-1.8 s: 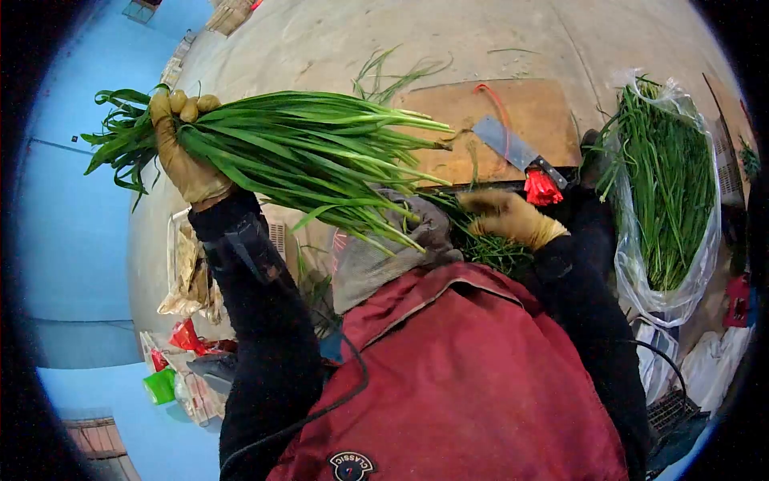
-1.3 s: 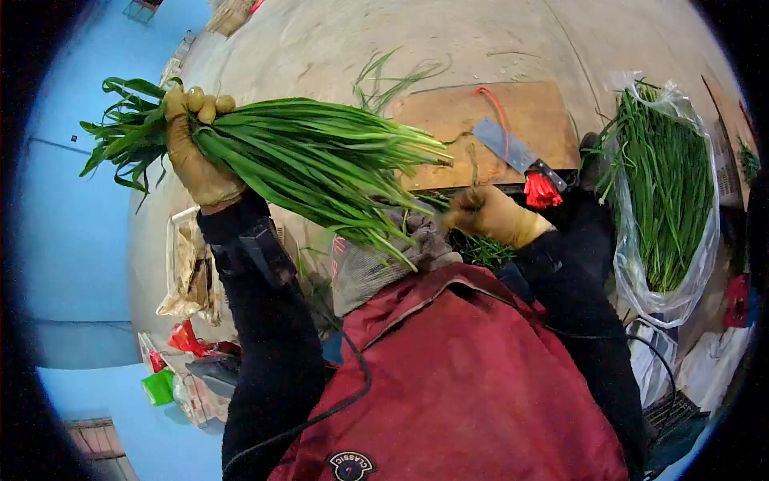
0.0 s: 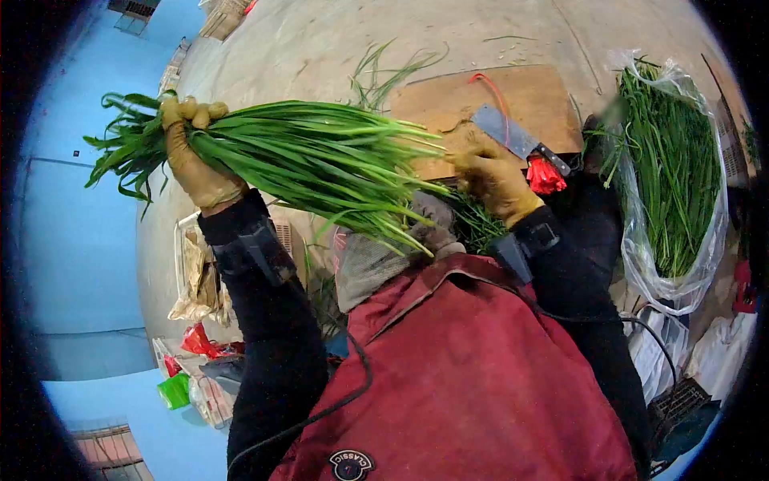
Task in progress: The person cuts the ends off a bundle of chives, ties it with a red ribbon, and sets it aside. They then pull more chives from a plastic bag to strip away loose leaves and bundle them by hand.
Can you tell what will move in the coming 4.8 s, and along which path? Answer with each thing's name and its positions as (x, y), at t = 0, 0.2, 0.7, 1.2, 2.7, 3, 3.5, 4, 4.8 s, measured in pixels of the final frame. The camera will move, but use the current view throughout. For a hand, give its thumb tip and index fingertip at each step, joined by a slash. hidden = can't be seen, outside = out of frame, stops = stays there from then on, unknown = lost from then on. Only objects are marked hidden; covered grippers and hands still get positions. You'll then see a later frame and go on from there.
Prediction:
bunch of green chives: (282, 150) (281, 143) (288, 138) (303, 121) (300, 220) (290, 220) (312, 195) (348, 226) (350, 231)
left hand: (163, 109)/(177, 112) (158, 111)/(170, 108) (165, 97)/(178, 97) (171, 105)/(184, 102) (157, 266)/(150, 247) (148, 269)/(139, 243) (129, 193)/(137, 180) (265, 226)/(275, 215) (275, 235)/(282, 230)
right hand: (462, 163)/(456, 163) (486, 205)/(478, 205) (444, 138)/(433, 137) (463, 158)/(440, 144) (396, 195)/(394, 189) (454, 205)/(460, 198) (434, 189)/(414, 168) (433, 205)/(427, 215) (424, 184)/(424, 186)

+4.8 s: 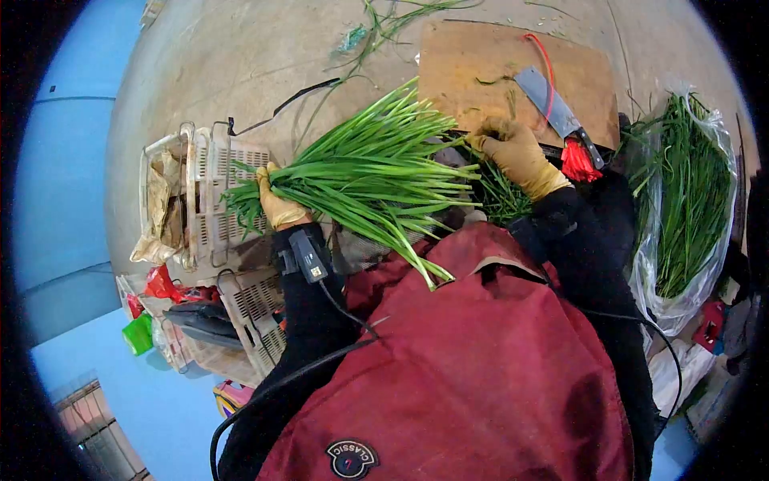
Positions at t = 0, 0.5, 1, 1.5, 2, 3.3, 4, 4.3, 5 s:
left hand: (259, 171)/(269, 165) (253, 163)/(264, 163) (247, 171)/(257, 167) (247, 174)/(260, 171) (246, 172)/(256, 171) (250, 177)/(260, 173) (245, 181)/(250, 177) (242, 182)/(254, 174) (248, 175)/(256, 173)
right hand: (475, 142)/(471, 144) (420, 131)/(420, 129) (502, 188)/(498, 176) (462, 147)/(456, 144) (428, 144)/(424, 141) (484, 151)/(477, 148) (414, 205)/(416, 199) (495, 195)/(495, 199) (437, 223)/(433, 203)

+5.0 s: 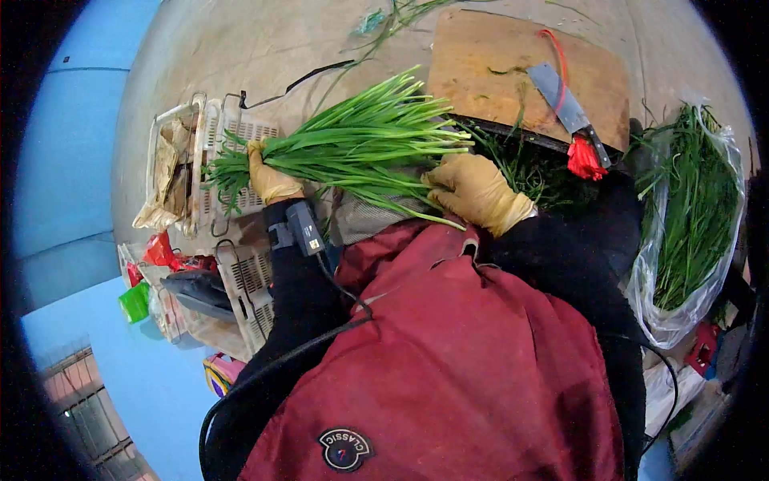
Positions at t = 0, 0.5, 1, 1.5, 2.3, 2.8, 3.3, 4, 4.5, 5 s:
bunch of green chives: (351, 144) (349, 148) (299, 37) outside (355, 32) (382, 207) (384, 199) (425, 187) (429, 205) (434, 212)
left hand: (254, 143)/(263, 142) (252, 143)/(261, 140) outside unknown
right hand: (435, 199)/(433, 181) (504, 190)/(513, 191) (455, 205)/(446, 204) (492, 102)/(488, 91) (499, 165)/(444, 142) (476, 132)/(456, 132) (449, 106)/(435, 107) (467, 100)/(438, 83) (504, 104)/(467, 74) (501, 113)/(467, 80)

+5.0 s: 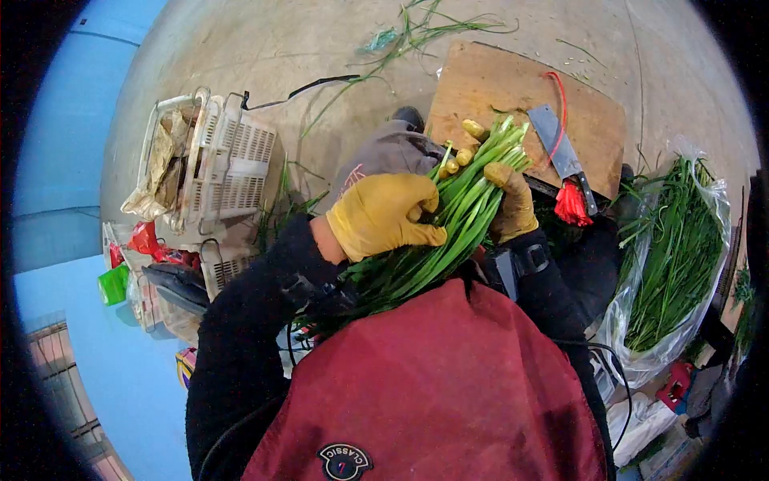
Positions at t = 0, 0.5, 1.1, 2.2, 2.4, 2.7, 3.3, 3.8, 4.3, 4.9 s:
bunch of green chives: (421, 255) (420, 257) (414, 245) (427, 238) (422, 240) (416, 245) (422, 243) stops
left hand: (440, 237)/(426, 210) (437, 234)/(423, 221) (422, 158)/(405, 157) (424, 202)/(417, 203) (418, 200)/(409, 201) (435, 187)/(428, 192) (384, 146)/(388, 153) (437, 172)/(430, 170) (439, 193)/(421, 209) (402, 149)/(413, 150)
right hand: (497, 170)/(469, 128) (492, 174)/(466, 132) (479, 174)/(462, 145) (489, 165)/(468, 140) (484, 168)/(468, 146) (475, 168)/(463, 145) (470, 175)/(457, 150) (481, 170)/(463, 143) (496, 173)/(474, 135) (483, 177)/(470, 154)

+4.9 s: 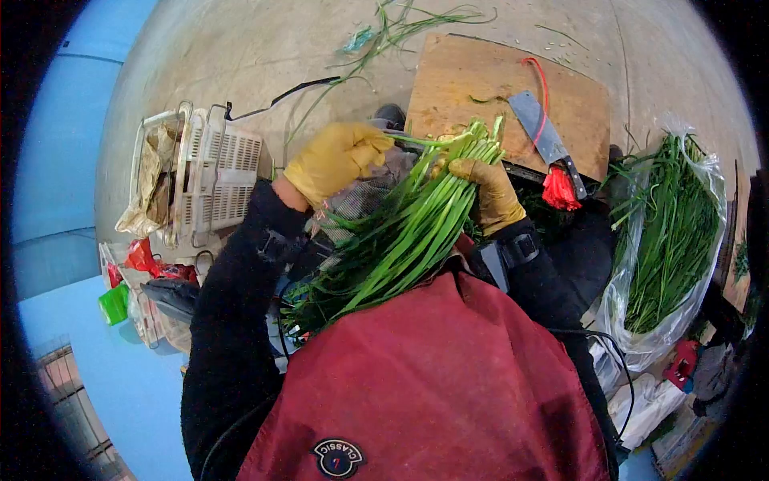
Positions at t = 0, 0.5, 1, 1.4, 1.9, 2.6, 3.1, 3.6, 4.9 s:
left hand: (376, 147)/(388, 147) (352, 129)/(366, 135) (400, 160)/(409, 172) (416, 159)/(413, 166) (355, 116)/(352, 110) (417, 168)/(415, 174) (413, 171)/(410, 171) (409, 175)/(403, 175) (238, 10)/outside
right hand: (458, 168)/(445, 146) (457, 158)/(445, 140) (456, 152)/(449, 138) (456, 153)/(449, 141) (455, 158)/(447, 143) (461, 160)/(450, 129) (465, 163)/(452, 134) (466, 164)/(457, 139) (471, 155)/(463, 144)

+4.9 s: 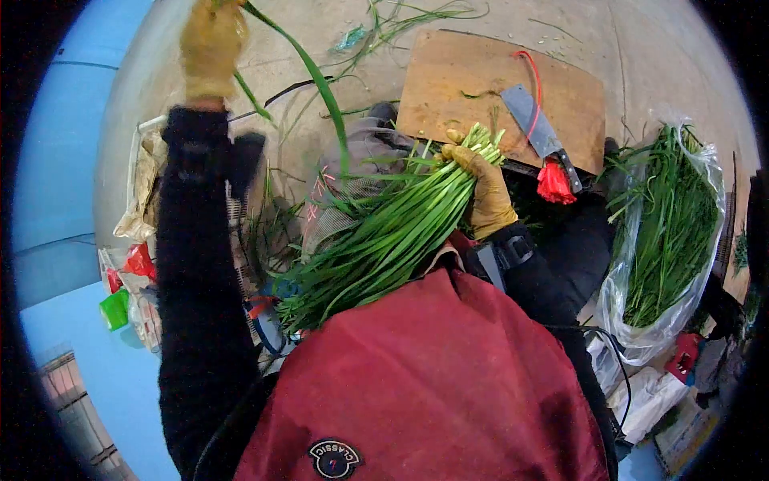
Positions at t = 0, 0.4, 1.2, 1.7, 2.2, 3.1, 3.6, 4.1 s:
bunch of green chives: (390, 234) (406, 221) (433, 219) (430, 216) (439, 213) (444, 221) stops
left hand: (224, 14)/(226, 1) (432, 163)/(453, 165) (420, 159)/(461, 184) (411, 162)/(455, 183) (417, 184)/(448, 192) (415, 196)/(454, 203) (418, 201)/(458, 214) (414, 204)/(453, 214)
right hand: (460, 150)/(452, 139) (479, 145)/(466, 125) (538, 115)/(507, 98) (553, 188)/(537, 183) (492, 208)/(487, 210) (520, 199)/(520, 187) (513, 188)/(511, 162) (545, 203)/(532, 205)

